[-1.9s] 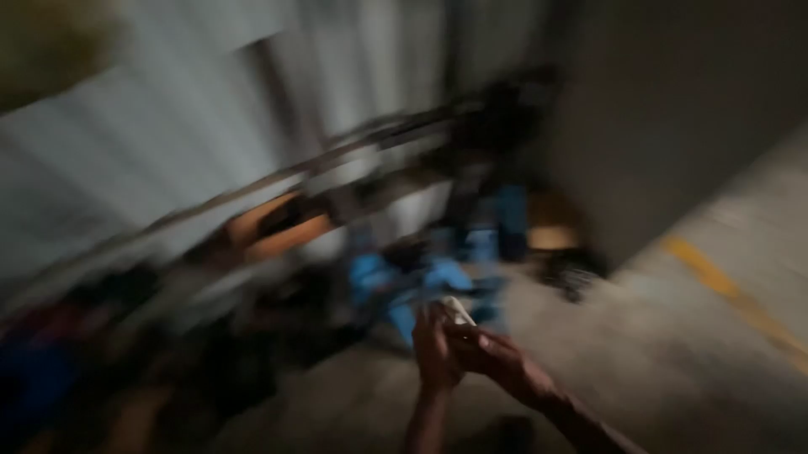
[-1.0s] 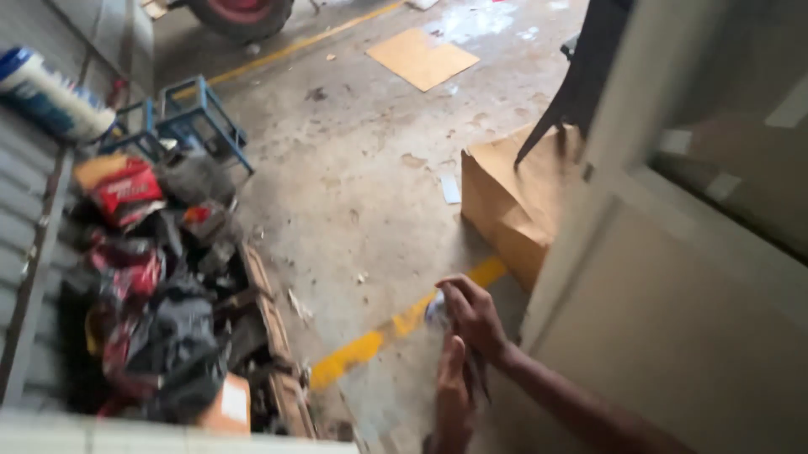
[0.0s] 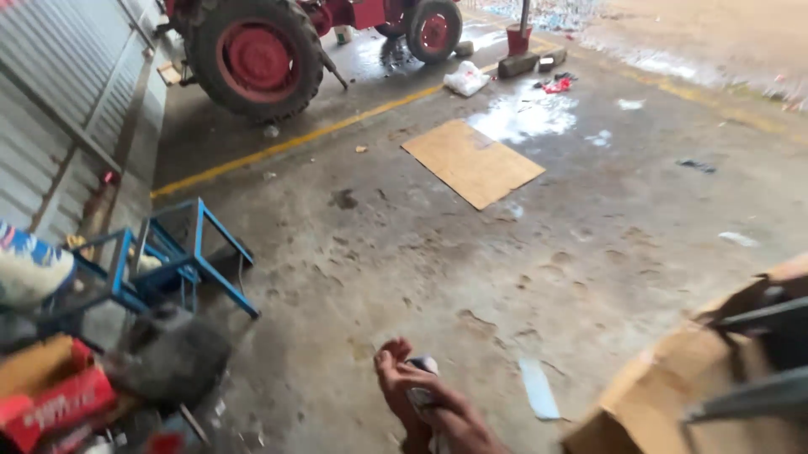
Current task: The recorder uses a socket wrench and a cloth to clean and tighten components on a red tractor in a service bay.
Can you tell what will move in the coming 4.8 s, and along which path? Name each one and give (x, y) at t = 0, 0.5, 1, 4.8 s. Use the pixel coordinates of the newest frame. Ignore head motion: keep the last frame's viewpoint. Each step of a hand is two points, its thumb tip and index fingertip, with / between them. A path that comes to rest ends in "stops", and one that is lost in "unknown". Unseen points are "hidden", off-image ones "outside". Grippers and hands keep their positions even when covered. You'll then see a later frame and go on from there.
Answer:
grey-white cloth rag: (427, 391) (440, 173) (395, 95) hidden
left hand: (383, 355)/(393, 343) (418, 166)/(422, 168) (375, 110)/(373, 110) unknown
right hand: (437, 397)/(419, 370) (455, 174)/(451, 173) (416, 67)/(413, 73) unknown

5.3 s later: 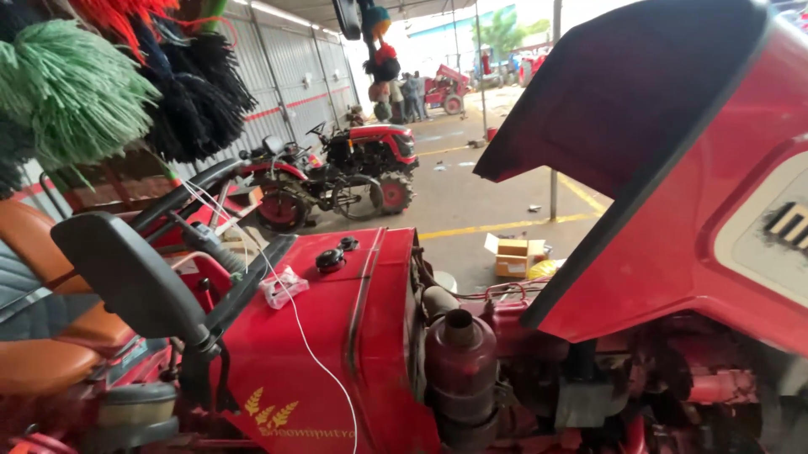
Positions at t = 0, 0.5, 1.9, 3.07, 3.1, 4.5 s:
grey-white cloth rag: hidden (424, 428) (318, 282) (325, 280) stops

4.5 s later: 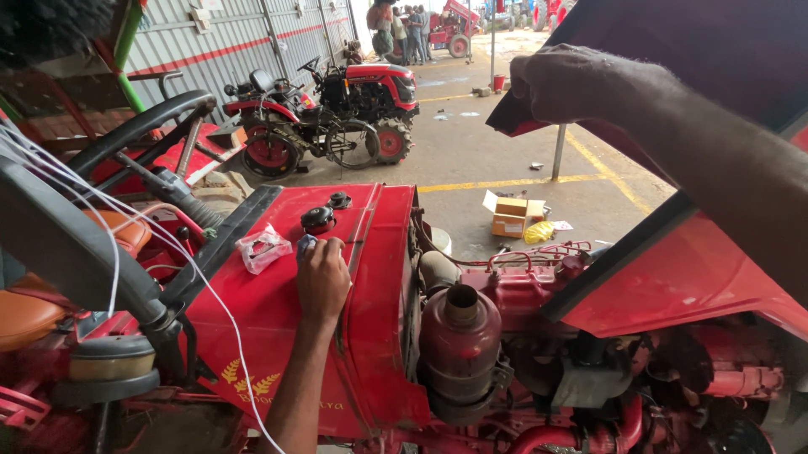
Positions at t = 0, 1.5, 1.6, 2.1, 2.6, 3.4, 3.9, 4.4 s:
grey-white cloth rag: (308, 247) (307, 243) (310, 244) (342, 288) (288, 286) (353, 392) outside outside
left hand: (338, 251)/(340, 247) (337, 249)/(339, 246) (337, 249)/(338, 247) (328, 250)/(332, 247) (281, 240)/(273, 251) (289, 265)/(282, 263) outside/(399, 446) unknown
right hand: (543, 108)/(523, 91) (539, 86)/(514, 58) (542, 76)/(517, 46) (532, 86)/(524, 86) (523, 96)/(522, 93) (532, 64)/(522, 66) outside outside

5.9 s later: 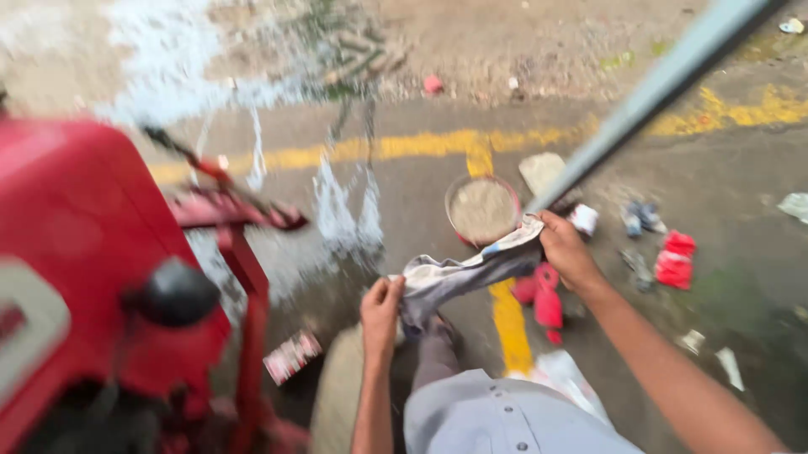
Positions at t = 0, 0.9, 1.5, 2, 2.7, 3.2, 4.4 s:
grey-white cloth rag: (465, 271) outside outside (10, 5) outside outside outside
left hand: (400, 282)/(398, 300) outside/(275, 1) outside outside outside outside outside
right hand: (536, 225)/(524, 225) outside outside (11, 9)/(17, 21) outside outside outside

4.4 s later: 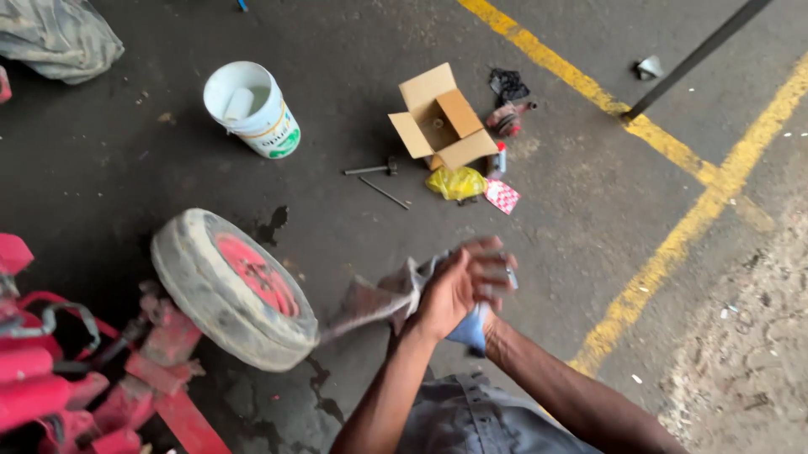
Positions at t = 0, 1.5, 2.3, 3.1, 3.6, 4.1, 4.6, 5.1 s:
grey-white cloth rag: (423, 296) (86, 38) outside outside outside (8, 55) outside outside
left hand: (460, 255)/(493, 244) (47, 51)/(59, 52) outside outside outside outside outside outside
right hand: (448, 285)/(430, 279) (108, 52)/(100, 64) outside outside outside outside outside outside

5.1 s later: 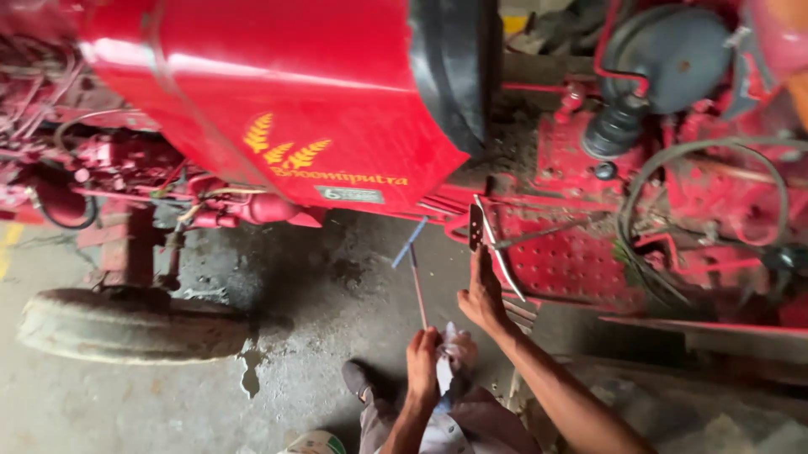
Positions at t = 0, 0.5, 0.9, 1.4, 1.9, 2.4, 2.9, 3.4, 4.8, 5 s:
grey-white cloth rag: (451, 359) (463, 345) (469, 337) (455, 351) (366, 379) (316, 347) (329, 346) (339, 346) (461, 316) (457, 319)
blue T-handle socket wrench: (418, 284) (428, 274) (437, 272) (412, 288) (342, 271) (339, 257) (337, 251) (336, 247) (425, 276) (422, 277)
left hand: (429, 327)/(439, 336) (445, 313)/(455, 319) (453, 309)/(464, 313) (438, 320)/(446, 323) (349, 347)/(354, 347) (297, 317)/(308, 319) (310, 317)/(320, 318) (318, 318)/(330, 318) (443, 278)/(451, 276) (440, 282)/(449, 278)
right hand: (463, 286)/(485, 245) (457, 289)/(484, 247) (472, 290)/(478, 260) (459, 284)/(457, 275) (368, 284)/(372, 282) (364, 255)/(369, 253) (364, 250)/(369, 249) (363, 256)/(367, 253) (450, 290)/(473, 244) (452, 288)/(476, 243)

